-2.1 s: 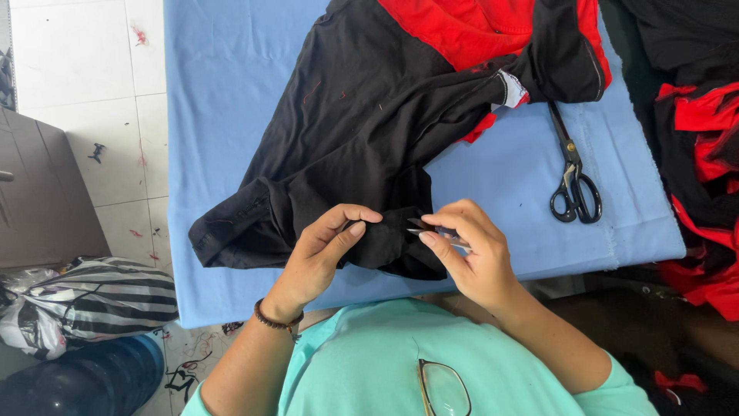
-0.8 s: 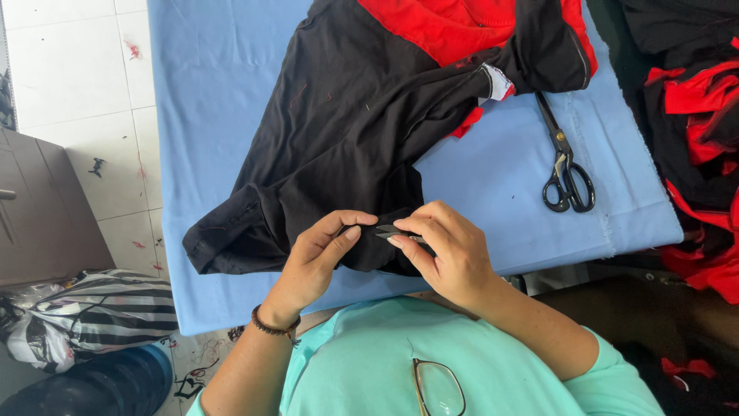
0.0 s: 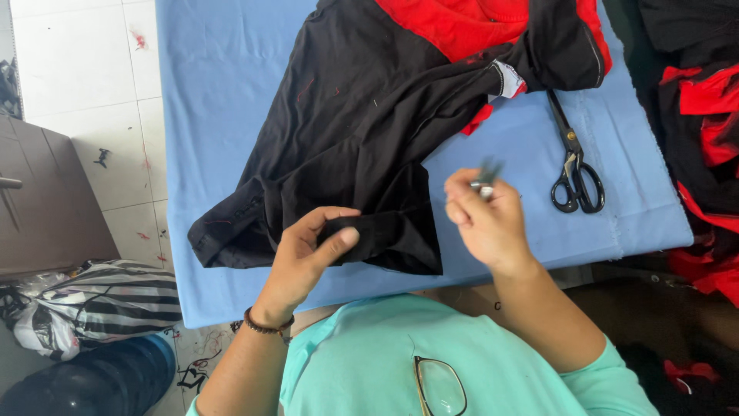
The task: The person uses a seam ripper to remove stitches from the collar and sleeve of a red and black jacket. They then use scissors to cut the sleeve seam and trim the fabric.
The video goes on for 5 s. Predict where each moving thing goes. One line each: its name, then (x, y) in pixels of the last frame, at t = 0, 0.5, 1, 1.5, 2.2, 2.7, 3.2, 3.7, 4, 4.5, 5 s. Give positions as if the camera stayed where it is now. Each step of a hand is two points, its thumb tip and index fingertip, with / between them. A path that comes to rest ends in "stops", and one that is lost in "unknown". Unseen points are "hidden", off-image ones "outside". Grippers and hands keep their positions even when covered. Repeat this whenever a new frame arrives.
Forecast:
red and black jacket: (383, 112) (390, 114) (380, 113) (368, 103) (395, 65) (401, 75) (403, 81) (390, 85) stops
small thread snips: (486, 183) (441, 218) (552, 241) (472, 265) (606, 272) (467, 266) (624, 162) (616, 152) stops
large black tailor scissors: (573, 150) (573, 150) (573, 150) (573, 150) (573, 150) (573, 150) (573, 150) (566, 176) (520, 243) (449, 249) (449, 248)
left hand: (345, 230)/(354, 213) (348, 226)/(354, 227) (360, 232)/(363, 225) (381, 251)/(396, 237) (54, 15)/outside (390, 238)/(401, 241) (393, 233)/(391, 231) (387, 228)/(389, 222) (380, 219)/(378, 224) (393, 228)/(378, 247) (397, 231)/(384, 209)
right hand: (451, 185)/(452, 184) (398, 231)/(408, 198) (503, 236)/(517, 254) (447, 244)/(446, 238) (566, 243)/(576, 232) (439, 262)/(440, 246) (599, 154)/(617, 142) (564, 224)/(573, 213) (505, 309)/(507, 274) (450, 295)/(482, 285) (451, 291)/(477, 285)

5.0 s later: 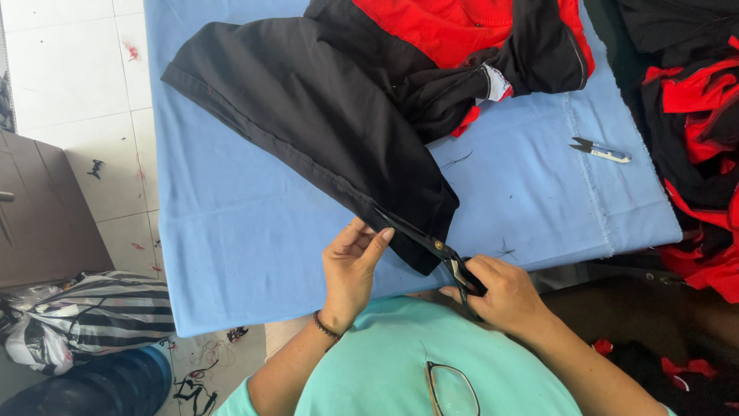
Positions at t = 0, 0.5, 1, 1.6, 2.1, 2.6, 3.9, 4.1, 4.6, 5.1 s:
red and black jacket: (375, 87) (377, 86) (380, 87) (383, 87) (386, 90) (389, 90) stops
large black tailor scissors: (441, 248) (438, 245) (435, 243) (431, 244) (428, 242) (425, 242) (422, 241) stops
left hand: (388, 233)/(375, 212) (388, 229)/(374, 205) (387, 231)/(376, 210) (382, 229)/(374, 209) (397, 242)/(366, 199) (384, 233)/(374, 210) (390, 241)/(364, 198) (372, 233)/(359, 205) (361, 229)/(353, 209) (365, 231)/(353, 208)
right hand: (443, 292)/(470, 285) (440, 287)/(467, 283) (436, 286)/(461, 280) (432, 289)/(460, 280) (428, 288)/(456, 278) (426, 288)/(453, 278) (424, 286)/(451, 278) stops

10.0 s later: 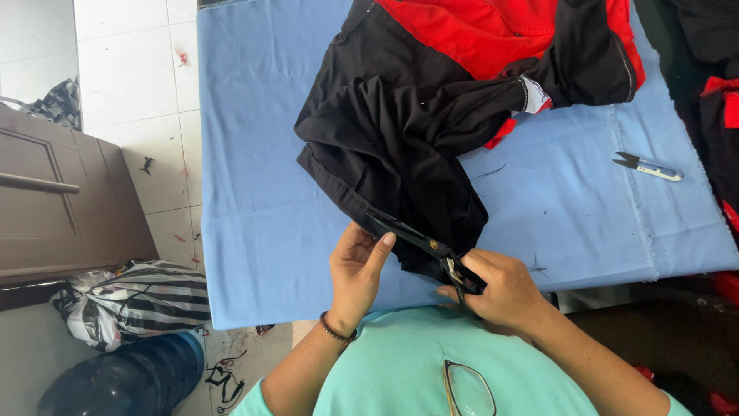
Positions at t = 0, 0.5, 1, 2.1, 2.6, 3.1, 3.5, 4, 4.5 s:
red and black jacket: (431, 104) (431, 102) (432, 103) (481, 98) (436, 91) (440, 96) (418, 114) (425, 95) (429, 89)
large black tailor scissors: (436, 247) (437, 245) (438, 244) (629, 210) (554, 234) (513, 251) (511, 259) (554, 229) (564, 212)
left hand: (389, 236)/(381, 214) (390, 235)/(383, 215) (389, 233)/(380, 211) (343, 130)/(350, 120) (276, 99)/(283, 118) (430, 270)/(438, 260) (433, 244)/(424, 250) (459, 235)/(453, 227) (454, 214)/(459, 202)
right hand: (437, 290)/(465, 281) (439, 289)/(466, 282) (440, 287)/(470, 283) (554, 250)/(581, 248) (519, 266)/(541, 264) (489, 274)/(506, 275) (485, 297)/(508, 293) (517, 265)/(535, 275) (522, 235)/(532, 247)

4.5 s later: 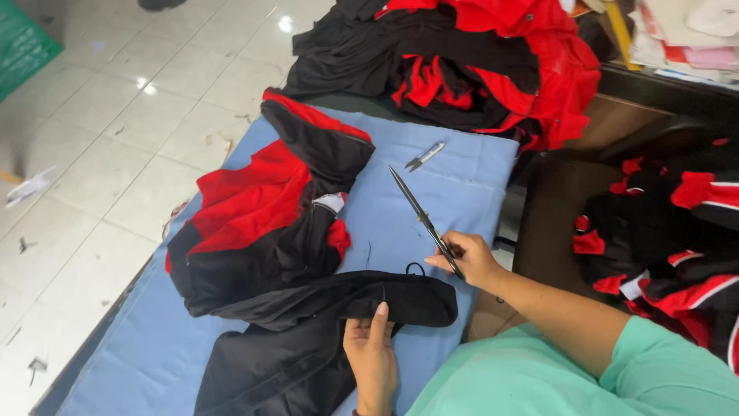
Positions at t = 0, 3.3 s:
red and black jacket: (277, 266) (281, 231)
left hand: (381, 305)/(375, 293) (367, 309)/(358, 292)

